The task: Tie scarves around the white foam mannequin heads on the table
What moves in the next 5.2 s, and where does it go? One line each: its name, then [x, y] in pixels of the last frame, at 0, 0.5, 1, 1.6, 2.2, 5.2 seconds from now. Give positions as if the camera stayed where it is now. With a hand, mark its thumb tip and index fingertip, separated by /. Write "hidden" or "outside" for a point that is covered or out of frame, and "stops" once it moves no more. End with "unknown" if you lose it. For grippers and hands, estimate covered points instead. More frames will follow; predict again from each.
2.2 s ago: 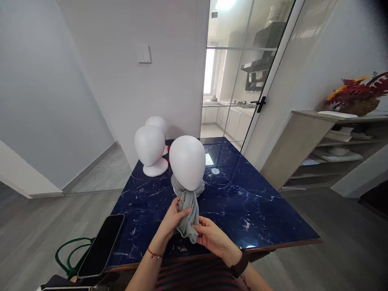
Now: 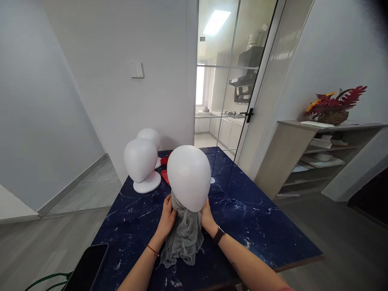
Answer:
white foam mannequin head: [189, 176] [219, 170] [219, 158] [220, 147] [217, 139] [217, 139]
grey scarf: [184, 234] [215, 217] [212, 194] [210, 175] [216, 163] [216, 163]
left hand: [177, 204]/[177, 193] [207, 197]/[210, 186] [205, 213]/[206, 200] [204, 226]/[210, 213] [202, 231]/[211, 216] [152, 181]/[139, 181]

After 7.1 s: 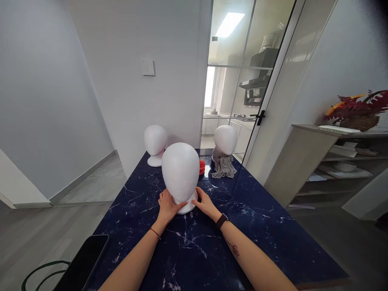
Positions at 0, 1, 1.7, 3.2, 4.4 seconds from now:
coral red scarf: [202, 167] [202, 171] [217, 185] [206, 215] [202, 258]
left hand: [185, 202]/[172, 188] [184, 202]/[173, 187] [184, 202]/[173, 184] [188, 233]/[191, 228] [138, 243]/[135, 243]
right hand: [193, 202]/[191, 188] [195, 179]/[195, 177] [241, 181]/[234, 180] [175, 277]/[181, 256] [234, 191]/[236, 184]

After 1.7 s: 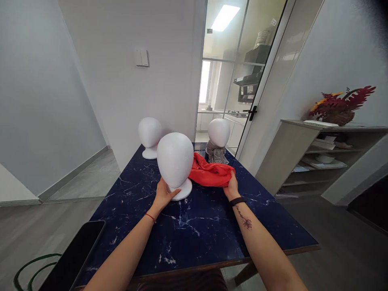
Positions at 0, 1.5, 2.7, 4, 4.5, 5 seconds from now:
coral red scarf: [210, 173] [199, 193] [195, 227] [183, 215] [177, 210] [194, 222]
left hand: [179, 189]/[168, 173] [182, 214]/[185, 211] [135, 224]/[132, 224] [155, 230]/[154, 233] [120, 221]/[124, 216] [106, 197]/[107, 188]
right hand: [232, 170]/[226, 170] [170, 252]/[176, 235] [225, 178]/[227, 171] [209, 198]/[206, 190] [217, 196]/[213, 190] [265, 214]/[257, 216]

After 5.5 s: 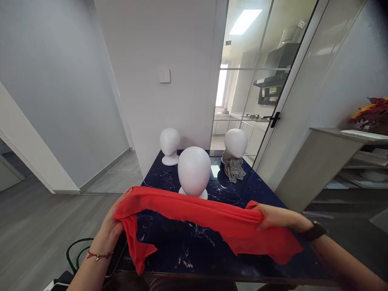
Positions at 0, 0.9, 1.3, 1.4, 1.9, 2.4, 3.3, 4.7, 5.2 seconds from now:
coral red scarf: [203, 213] [194, 133] [219, 163] [219, 173] [213, 200] [202, 210] [203, 205] [188, 218] [187, 210]
left hand: [135, 194]/[136, 189] [157, 139]/[155, 133] [164, 169]/[165, 163] [168, 178]/[169, 169] [186, 207]/[184, 199] [191, 210]/[194, 203] [195, 215]/[200, 202] unknown
right hand: [258, 222]/[251, 216] [230, 126]/[229, 127] [223, 155]/[224, 159] [224, 165]/[225, 169] [214, 199]/[212, 200] [198, 215]/[198, 206] [193, 219]/[193, 210] [177, 266]/[172, 245] unknown

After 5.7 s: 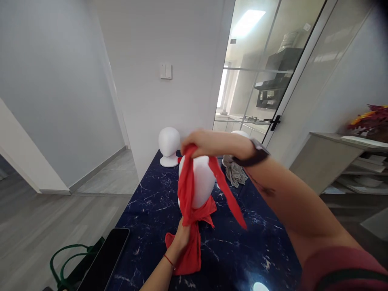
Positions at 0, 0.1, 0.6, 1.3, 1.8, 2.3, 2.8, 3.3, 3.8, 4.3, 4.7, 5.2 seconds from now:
coral red scarf: [190, 212] [187, 211] [192, 214] [194, 226] [194, 226] [193, 226] [191, 225] [189, 227] [185, 220] [197, 217] [197, 218] [201, 217]
left hand: [192, 216]/[197, 213] [194, 213]/[197, 211] [199, 216]/[200, 213] [192, 210]/[193, 205] [188, 208]/[190, 204] [186, 196]/[193, 198] [187, 199]/[191, 206] [190, 215]/[183, 204] [181, 215]/[190, 216] [196, 230]/[201, 223] [189, 226]/[193, 215] [192, 222]/[196, 214]
right hand: [193, 155]/[184, 158] [178, 145]/[172, 148] unknown

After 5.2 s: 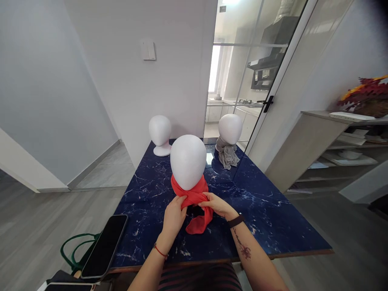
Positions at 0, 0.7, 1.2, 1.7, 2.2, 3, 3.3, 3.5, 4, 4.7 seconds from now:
left hand: [185, 204]/[189, 196] [187, 201]/[190, 202] [188, 203]/[193, 195] [197, 207]/[193, 190] [192, 201]/[193, 196] [194, 199]/[196, 201] [195, 205]/[199, 207] [193, 204]/[198, 204] [191, 205]/[189, 202] [185, 205]/[186, 208]
right hand: [198, 206]/[198, 202] [193, 205]/[191, 206] [195, 198]/[193, 195] [197, 196]/[196, 191] [198, 195]/[199, 192] [198, 194]/[199, 192] [197, 192]/[200, 189] [201, 192]/[204, 186] [202, 194]/[199, 190] [210, 175]/[210, 170]

